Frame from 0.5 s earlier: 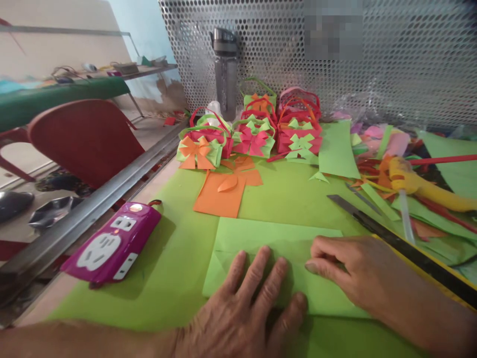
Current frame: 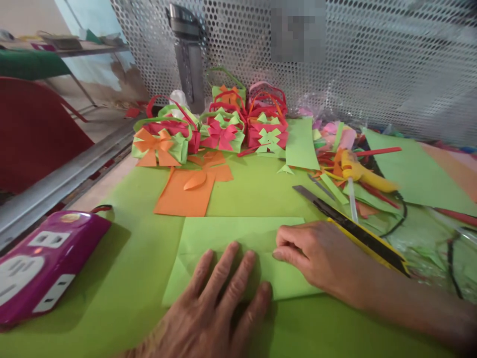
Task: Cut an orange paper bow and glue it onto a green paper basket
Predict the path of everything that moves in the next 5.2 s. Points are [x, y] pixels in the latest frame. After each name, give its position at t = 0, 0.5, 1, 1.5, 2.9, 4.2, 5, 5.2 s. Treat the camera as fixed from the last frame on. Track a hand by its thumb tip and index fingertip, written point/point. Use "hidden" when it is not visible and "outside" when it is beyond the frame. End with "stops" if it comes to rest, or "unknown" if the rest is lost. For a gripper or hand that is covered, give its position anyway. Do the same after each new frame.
left hand: [257, 356]/[264, 288] [262, 357]/[266, 288] [252, 331]/[266, 290] [252, 324]/[267, 288] outside/[265, 289] outside/[263, 281] outside/[270, 291] outside/[265, 287]
right hand: [277, 251]/[286, 259] [277, 252]/[287, 260] [277, 248]/[286, 258] [277, 248]/[291, 258] [275, 246]/[282, 255] [275, 288]/[284, 294] [306, 297]/[322, 300] [324, 294]/[342, 301]

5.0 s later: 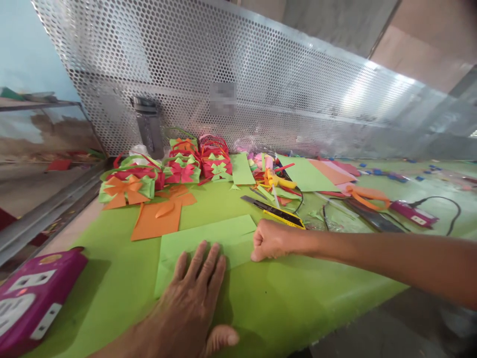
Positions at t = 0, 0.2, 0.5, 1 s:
right hand: [257, 261]/[265, 257] [268, 256]/[276, 254] [278, 250]/[286, 250] [232, 268]/[241, 264]

